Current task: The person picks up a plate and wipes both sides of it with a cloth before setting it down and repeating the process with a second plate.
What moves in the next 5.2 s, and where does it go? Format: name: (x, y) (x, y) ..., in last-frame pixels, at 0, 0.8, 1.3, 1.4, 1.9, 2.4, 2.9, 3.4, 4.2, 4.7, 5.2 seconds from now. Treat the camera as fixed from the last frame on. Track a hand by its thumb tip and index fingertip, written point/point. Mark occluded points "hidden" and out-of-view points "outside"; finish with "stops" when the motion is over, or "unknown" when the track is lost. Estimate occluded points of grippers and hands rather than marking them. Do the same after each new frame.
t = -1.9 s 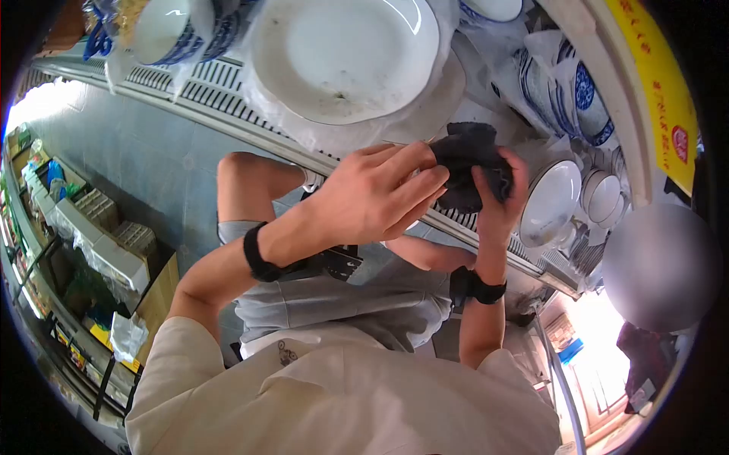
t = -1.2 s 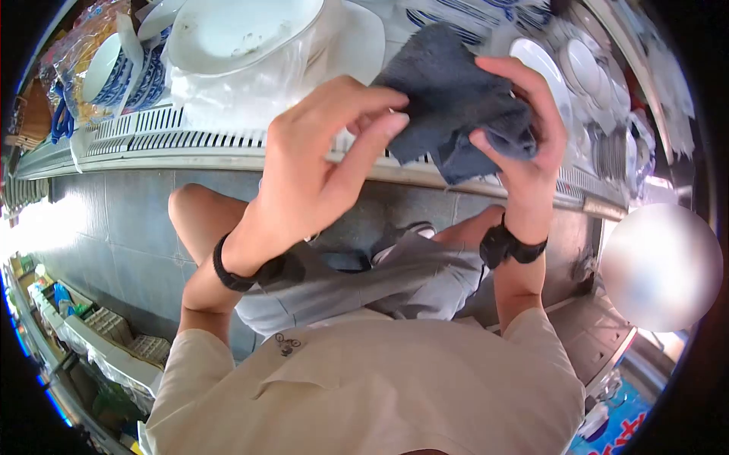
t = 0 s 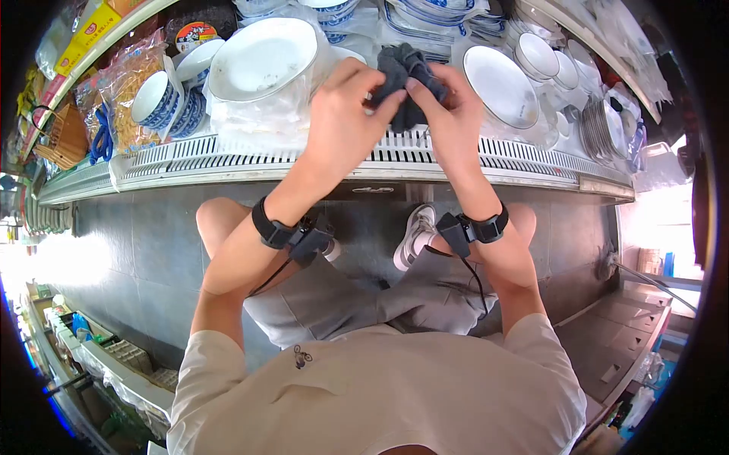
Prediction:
dark gray cloth: (404, 80) (441, 60) (449, 54) (448, 56) (447, 63) (450, 67) (467, 70) (466, 54) (381, 66) (401, 59) (421, 66)
white plate with gray floral print: (263, 59) (263, 59) (263, 59) (262, 60) (260, 53) (259, 49) (255, 43) (327, 34) (388, 57) (386, 69) (384, 74)
left hand: (394, 95)/(381, 80) (208, 72)/(189, 80) (223, 78)/(201, 82) (224, 76)/(201, 80) (213, 63)/(198, 74) (206, 50)/(218, 51) (194, 32)/(215, 38) (242, 8)/(263, 20) (327, 45)/(348, 57) (324, 54)/(340, 57) (323, 62)/(339, 60)
right hand: (408, 87)/(417, 76) (473, 61)/(423, 40) (471, 57)/(438, 39) (468, 59)/(438, 41) (467, 62)/(441, 44) (469, 64)/(444, 48) (485, 67)/(462, 53) (475, 53)/(467, 38) (384, 91)/(394, 48) (403, 78)/(410, 44) (418, 80)/(428, 53)

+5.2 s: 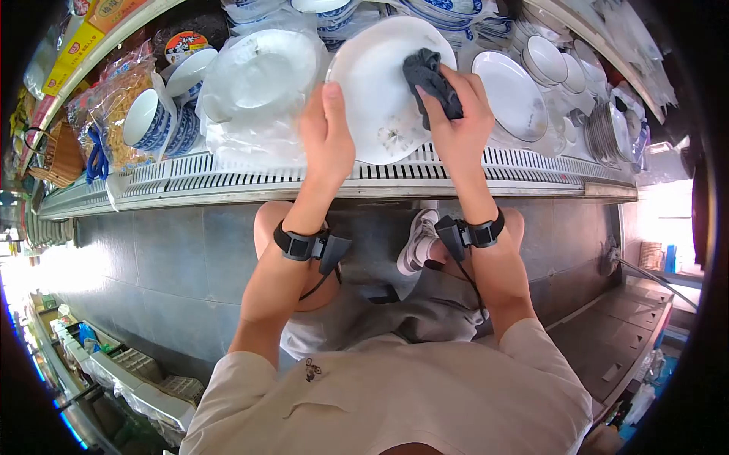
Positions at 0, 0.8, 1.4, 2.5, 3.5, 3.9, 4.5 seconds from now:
dark gray cloth: (432, 83) (396, 129) (393, 124) (410, 121) (408, 136) (374, 134) (378, 138)
white plate with gray floral print: (391, 90) (394, 98) (377, 94) (381, 101) (388, 102) (397, 112) (398, 112)
left hand: (325, 84)/(341, 76) (332, 87)/(355, 98) (300, 88)/(340, 88) (317, 86)/(344, 104) (322, 88)/(350, 105) (333, 90)/(359, 98) (332, 91)/(359, 94)
right hand: (428, 98)/(439, 69) (407, 146)/(404, 114) (395, 139)/(393, 109) (409, 135)/(412, 105) (410, 150)/(412, 124) (389, 155)/(376, 123) (391, 159)/(377, 127)

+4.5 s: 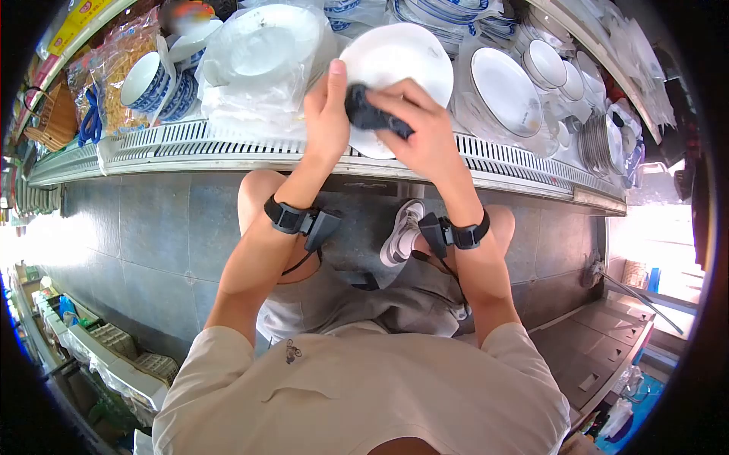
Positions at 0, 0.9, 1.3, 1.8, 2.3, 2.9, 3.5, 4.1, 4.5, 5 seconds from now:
dark gray cloth: (371, 110) (419, 105) (398, 117) (390, 125) (375, 139) (378, 139) (427, 102) (374, 127) (459, 98) (464, 108)
white plate with gray floral print: (394, 88) (385, 73) (380, 72) (381, 73) (377, 74) (379, 76) (391, 82) (387, 75) (406, 87) (410, 87)
left hand: (332, 60)/(358, 69) (319, 62)/(347, 66) (300, 64)/(334, 61) (308, 63)/(336, 56) (308, 61)/(340, 65) (316, 60)/(338, 72) (330, 64)/(345, 78) (321, 64)/(341, 82) (342, 70)/(344, 96) (322, 65)/(358, 59)
right hand: (383, 133)/(371, 99) (414, 119)/(421, 95) (400, 132)/(403, 103) (389, 136)/(395, 106) (372, 149)/(379, 121) (383, 150)/(387, 122) (436, 117)/(444, 86) (380, 146)/(378, 113) (454, 108)/(472, 82) (456, 102)/(468, 99)

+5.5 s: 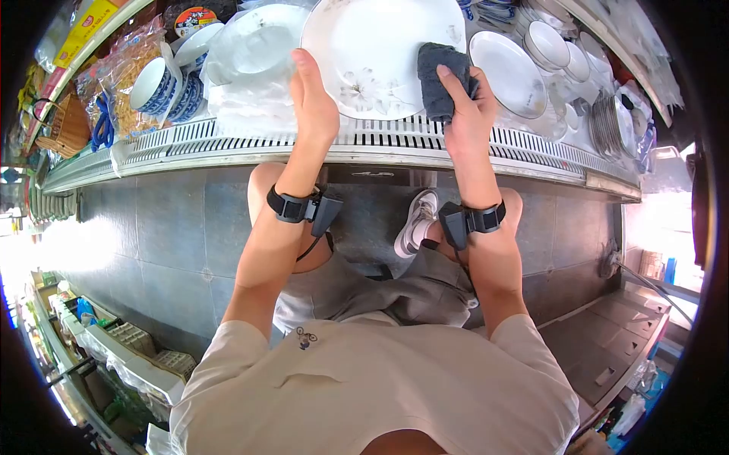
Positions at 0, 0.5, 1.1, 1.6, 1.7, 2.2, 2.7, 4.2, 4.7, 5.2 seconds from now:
dark gray cloth: (443, 80) (422, 75) (406, 80) (421, 69) (385, 88) (425, 70) (438, 66) (440, 92) (444, 95) (416, 89)
white plate with gray floral print: (383, 50) (380, 58) (368, 59) (359, 61) (357, 62) (369, 61) (376, 68) (384, 72) (394, 61) (374, 46)
left hand: (294, 48)/(328, 35) (302, 64)/(333, 49) (289, 62)/(321, 52) (284, 60)/(315, 73) (286, 58)/(313, 75) (297, 61)/(319, 80) (304, 63)/(324, 76) (316, 64)/(325, 79) (301, 63)/(342, 48) (293, 62)/(326, 50)
right hand: (443, 69)/(450, 69) (418, 90)/(429, 62) (404, 94)/(409, 66) (425, 82)/(429, 56) (387, 102)/(389, 76) (423, 83)/(431, 57) (433, 82)/(442, 54) (434, 98)/(443, 72) (434, 87)/(445, 76) (414, 77)/(422, 73)

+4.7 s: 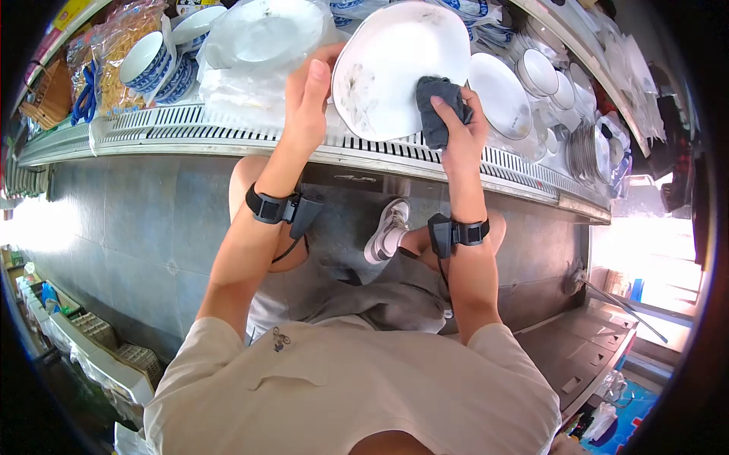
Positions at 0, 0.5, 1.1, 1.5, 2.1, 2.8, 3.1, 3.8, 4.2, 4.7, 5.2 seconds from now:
dark gray cloth: (440, 109) (415, 100) (423, 96) (388, 107) (384, 111) (431, 103) (374, 134) (372, 123) (440, 95) (373, 132) (436, 102)
white plate with gray floral print: (401, 71) (385, 53) (388, 65) (376, 62) (375, 66) (395, 77) (393, 77) (372, 65) (402, 83) (392, 73) (403, 85)
left hand: (317, 58)/(354, 49) (309, 55)/(338, 49) (315, 60)/(337, 71) (305, 60)/(327, 74) (305, 58)/(337, 60) (338, 64)/(349, 76) (337, 67)/(347, 76) (316, 58)/(330, 68) (352, 72)/(356, 81) (333, 67)/(343, 76) (359, 75)/(359, 80)
right hand: (432, 101)/(443, 91) (415, 88)/(423, 86) (417, 102)/(433, 86) (390, 121)/(394, 97) (386, 127)/(381, 102) (426, 112)/(435, 92) (363, 139)/(373, 115) (377, 125)/(385, 106) (436, 100)/(450, 83) (361, 136)/(374, 115) (430, 110)/(442, 92)

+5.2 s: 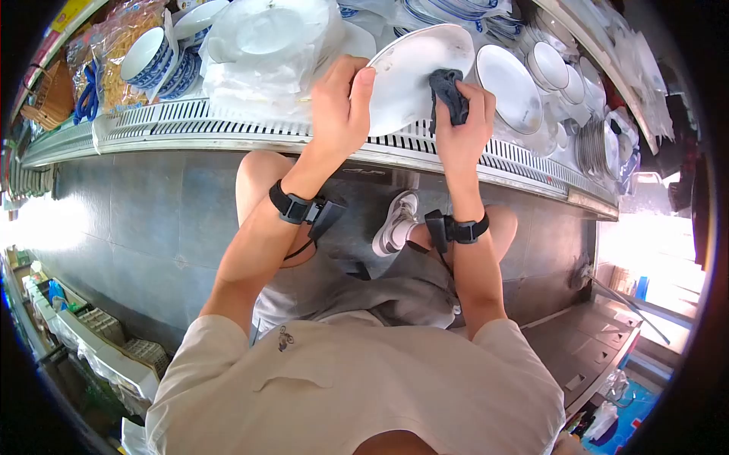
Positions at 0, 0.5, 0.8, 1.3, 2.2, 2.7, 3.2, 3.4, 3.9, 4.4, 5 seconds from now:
dark gray cloth: (448, 96) (437, 94) (452, 105) (446, 111) (436, 82) (428, 89) (394, 101) (426, 90) (426, 90) (395, 100) (391, 108)
white plate with gray floral print: (415, 78) (407, 74) (414, 84) (421, 70) (401, 61) (387, 56) (385, 55) (402, 66) (403, 65) (385, 57) (402, 65)
left hand: (369, 68)/(369, 72) (347, 56)/(357, 66) (350, 62)/(359, 67) (375, 63)/(376, 26) (340, 54)/(354, 72) (321, 44)/(340, 51) (320, 46)/(332, 63) (350, 54)/(352, 67) (347, 55)/(354, 67) (328, 48)/(340, 63) (342, 54)/(348, 64)
right hand: (441, 103)/(453, 85) (437, 110)/(449, 86) (442, 112)/(458, 87) (444, 98)/(451, 90) (431, 87)/(447, 69) (422, 97)/(436, 79) (394, 117)/(399, 95) (419, 99)/(436, 83) (422, 94)/(441, 79) (396, 117)/(400, 92) (389, 124)/(397, 99)

